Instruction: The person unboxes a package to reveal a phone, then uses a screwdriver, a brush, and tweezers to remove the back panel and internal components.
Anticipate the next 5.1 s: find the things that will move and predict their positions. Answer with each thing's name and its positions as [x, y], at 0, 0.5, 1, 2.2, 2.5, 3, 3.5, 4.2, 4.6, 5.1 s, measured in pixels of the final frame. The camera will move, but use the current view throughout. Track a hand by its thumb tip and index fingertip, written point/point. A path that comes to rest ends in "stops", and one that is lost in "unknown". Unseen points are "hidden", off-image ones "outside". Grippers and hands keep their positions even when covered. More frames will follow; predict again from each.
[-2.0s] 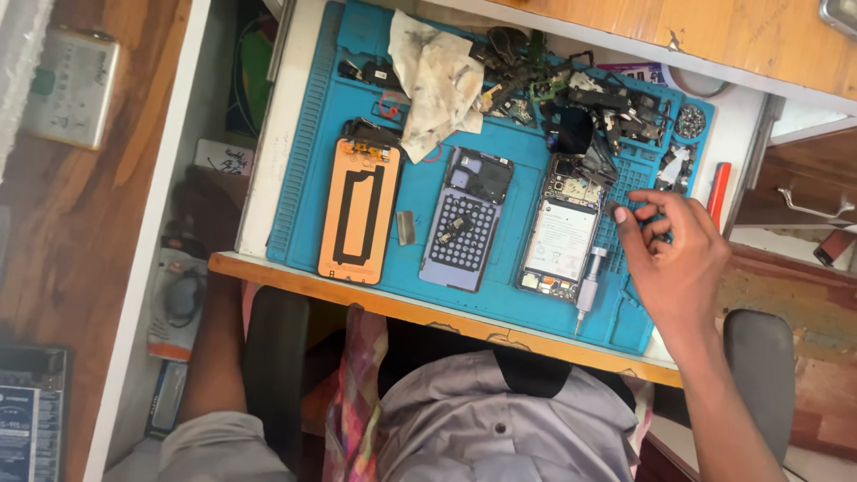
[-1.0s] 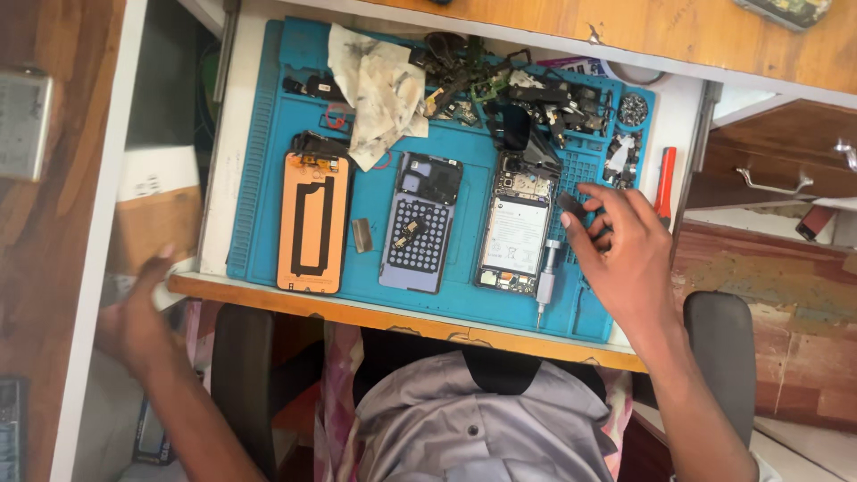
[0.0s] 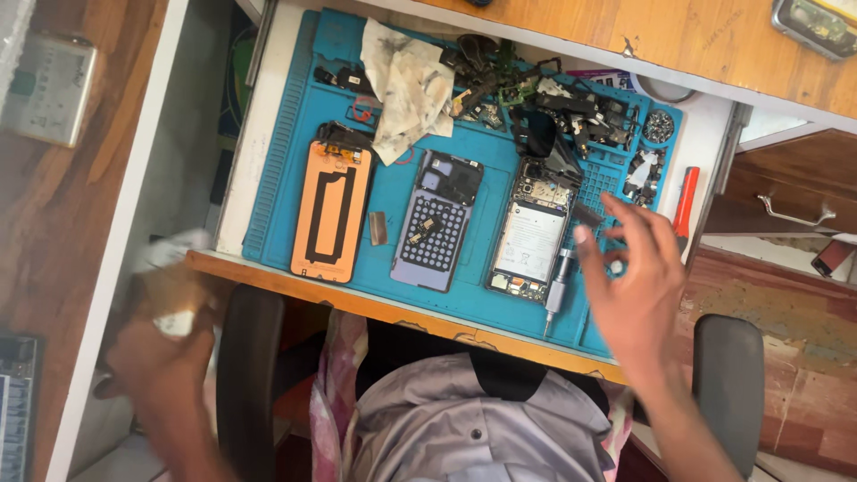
white cardboard box with brown tape: [177, 284] [181, 264] [288, 211] [517, 254] [574, 272] [560, 284] [575, 290] [562, 286] [548, 269] [543, 261]
wood-fronted drawer with blue mat: [469, 191] [477, 191] [489, 123] [482, 168] stops
left hand: [214, 316]/[173, 312] [217, 283]/[154, 268] [294, 246]/[286, 201] [484, 322]/[488, 239] [524, 341]/[516, 243] [590, 388]/[582, 383] [586, 372]/[659, 478] [595, 360]/[614, 318] [541, 339]/[554, 324] [543, 347]/[533, 355]
right hand: [578, 230]/[604, 196] [490, 345]/[481, 287] [510, 244]/[507, 188] [577, 312]/[592, 270] [707, 365]/[716, 250] [574, 317]/[640, 211] [620, 319]/[649, 226] [698, 404]/[733, 384] [690, 411]/[648, 360] [628, 428]/[568, 381]

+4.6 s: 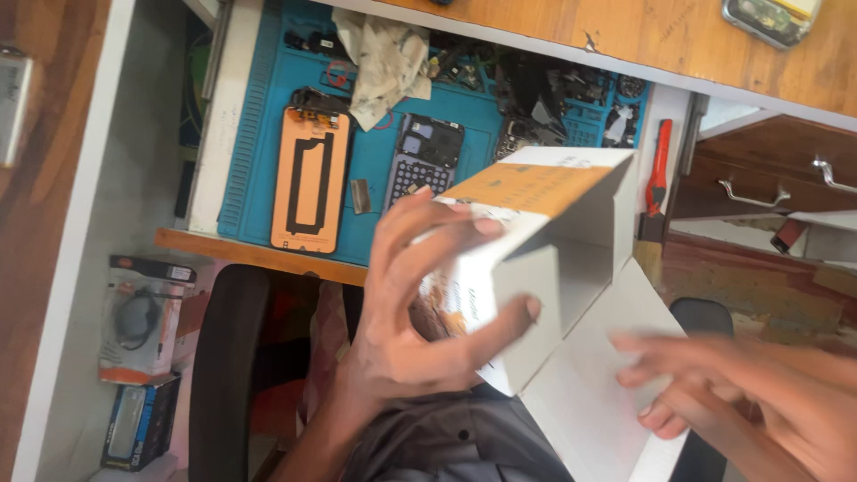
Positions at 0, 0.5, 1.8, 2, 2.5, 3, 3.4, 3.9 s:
white cardboard box with brown tape: [529, 261] [523, 256] [491, 250] [506, 280] [183, 1] outside outside outside
bubble wrap sleeve: hidden hidden hidden [597, 298] [819, 267] [539, 276] [556, 244] [519, 183]
left hand: [524, 332]/[535, 321] [526, 341]/[514, 353] [505, 332]/[520, 357] [421, 394]/[403, 353] [206, 114]/[57, 88] outside [495, 182]/[456, 96] [547, 171]/[494, 91]
right hand: [671, 396]/[630, 346] [611, 418]/[551, 374] [540, 320]/[542, 303] [605, 332]/[626, 245] [838, 244]/[783, 201] [592, 248]/[564, 217] [592, 214]/[555, 215] [590, 223]/[544, 209]

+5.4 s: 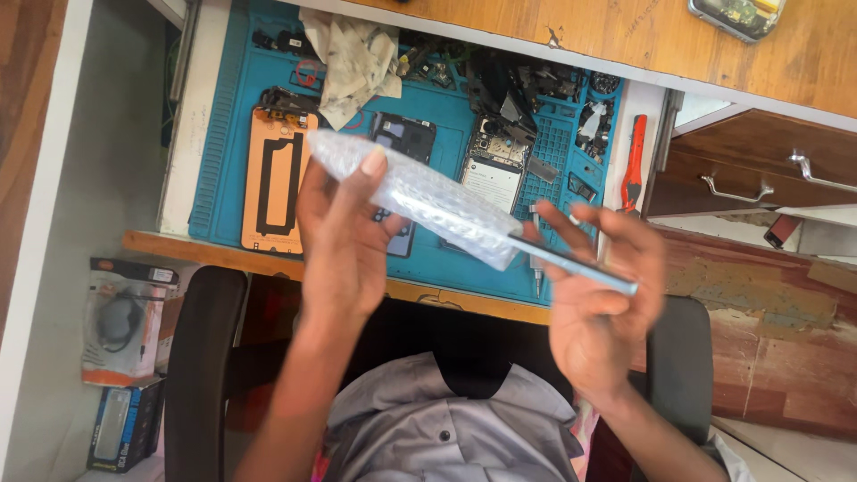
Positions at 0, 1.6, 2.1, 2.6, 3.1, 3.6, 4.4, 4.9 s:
bubble wrap sleeve: [412, 197] hidden outside outside outside outside outside hidden
replacement phone screen with silver frame: [549, 256] [581, 300] [510, 246] [382, 184] [392, 188] [388, 196] stops
opened phone with battery and black film: [493, 174] [493, 174] [493, 174] [491, 163] [507, 202] [508, 199] [510, 194] [503, 199]
left hand: [371, 165]/[364, 144] [624, 126]/[641, 21] [510, 312]/[524, 186] [315, 179]/[358, 106] [342, 184]/[364, 110] [337, 186]/[364, 112] [332, 178]/[368, 113] [334, 177]/[371, 114]
right hand: [595, 299]/[605, 228] [688, 301]/[619, 153] [620, 219]/[555, 173] [458, 200]/[532, 126] [492, 216]/[557, 134] [516, 138]/[531, 120] [543, 146]/[538, 163] [493, 215]/[552, 150]

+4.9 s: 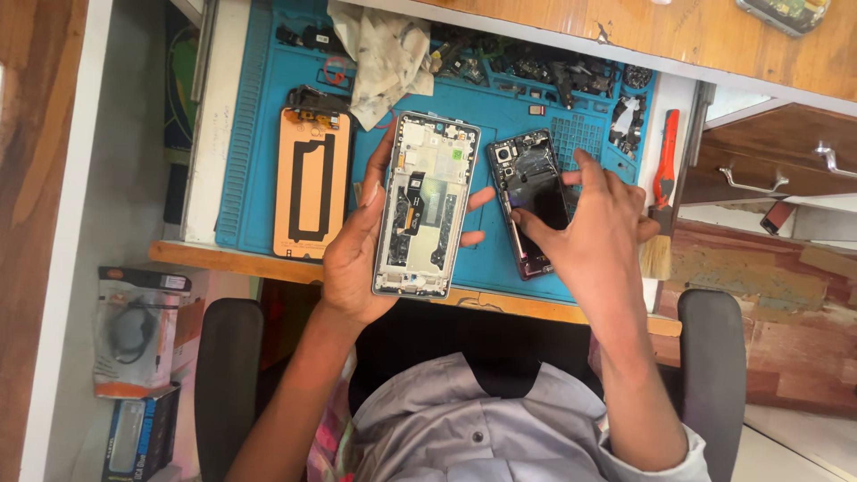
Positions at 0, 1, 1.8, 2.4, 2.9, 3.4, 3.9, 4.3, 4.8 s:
replacement phone screen with silver frame: [426, 206] [468, 231] [478, 240] [478, 243] [479, 242] [480, 241] [479, 241] [493, 219] [525, 195]
opened phone with battery and black film: [533, 204] [571, 236] [570, 236] [565, 241] [564, 241] [561, 243] [562, 242] [618, 221] [611, 232]
left hand: [372, 188]/[402, 118] [446, 241]/[458, 165] [473, 257]/[450, 189] [482, 260]/[458, 192] [482, 258]/[455, 191] [484, 258]/[457, 190] [484, 259]/[457, 189] [496, 214]/[472, 160] [530, 208]/[499, 126]
right hand: [519, 218]/[581, 152] [597, 217]/[591, 184] [587, 227]/[585, 186] [582, 229]/[576, 187] [581, 227]/[574, 188] [580, 228]/[574, 189] [579, 227]/[574, 189] [642, 204]/[634, 167] [624, 225]/[626, 173]

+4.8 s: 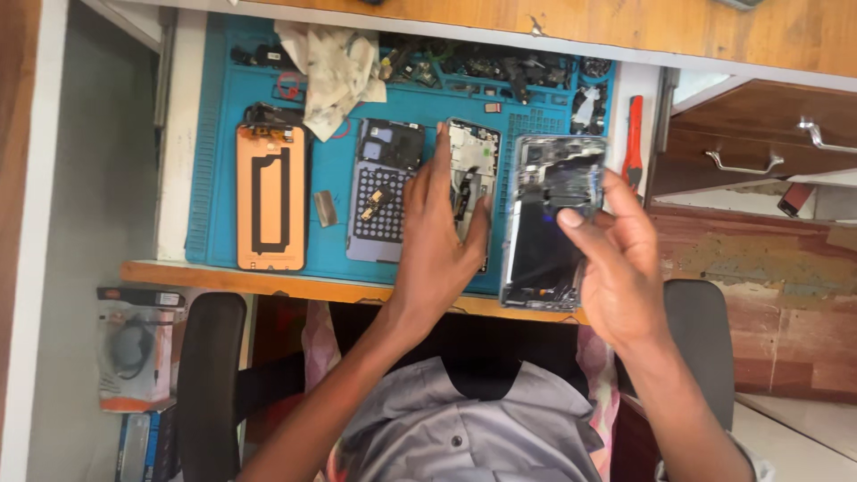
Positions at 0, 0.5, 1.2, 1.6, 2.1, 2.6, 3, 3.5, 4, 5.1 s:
replacement phone screen with silver frame: [470, 191] [457, 168] stops
opened phone with battery and black film: [552, 222] [530, 239] [470, 262] [473, 262] [476, 267] [482, 267] [479, 267] [463, 277] stops
silver precision screwdriver: hidden hidden [543, 258] [576, 218] [577, 167] [583, 183] [574, 189] [555, 211] [547, 209] [538, 202]
left hand: [482, 204]/[440, 126] [458, 238]/[460, 169] [467, 266]/[469, 180] [476, 250]/[476, 193] [475, 241]/[483, 192] [480, 242]/[488, 195] [480, 244]/[484, 183] [498, 264]/[481, 193] [493, 265]/[478, 198] [484, 259]/[467, 193]
right hand: [569, 214]/[572, 162] [583, 240]/[550, 176] [547, 225]/[544, 210] [570, 218]/[572, 219] [558, 179]/[653, 117] [577, 191]/[646, 145] [567, 194]/[623, 150] [539, 208]/[591, 181] [531, 217]/[576, 186] [558, 197]/[573, 164]

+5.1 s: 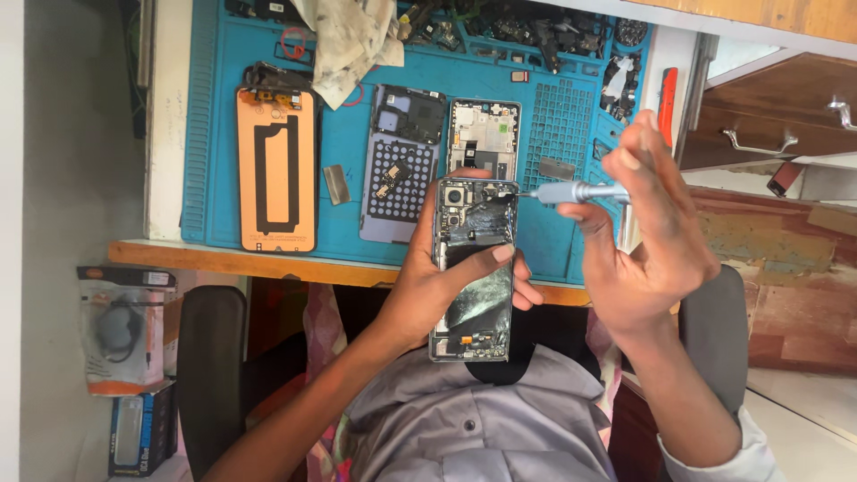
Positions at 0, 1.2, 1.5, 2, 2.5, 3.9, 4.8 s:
silver precision screwdriver: [573, 193] [608, 171] [614, 169] [583, 184] [542, 203] [538, 217] [501, 237]
left hand: [507, 252]/[487, 177] [509, 249]/[496, 170] [508, 247]/[494, 171] [515, 258]/[503, 181] [515, 258]/[489, 179] [518, 258]/[498, 181] [517, 267]/[504, 181]
right hand: [592, 186]/[624, 153] [604, 177]/[595, 165] [610, 165]/[606, 160] [585, 199]/[653, 128] [531, 216]/[594, 154] [524, 233]/[594, 166] [498, 239]/[514, 232]

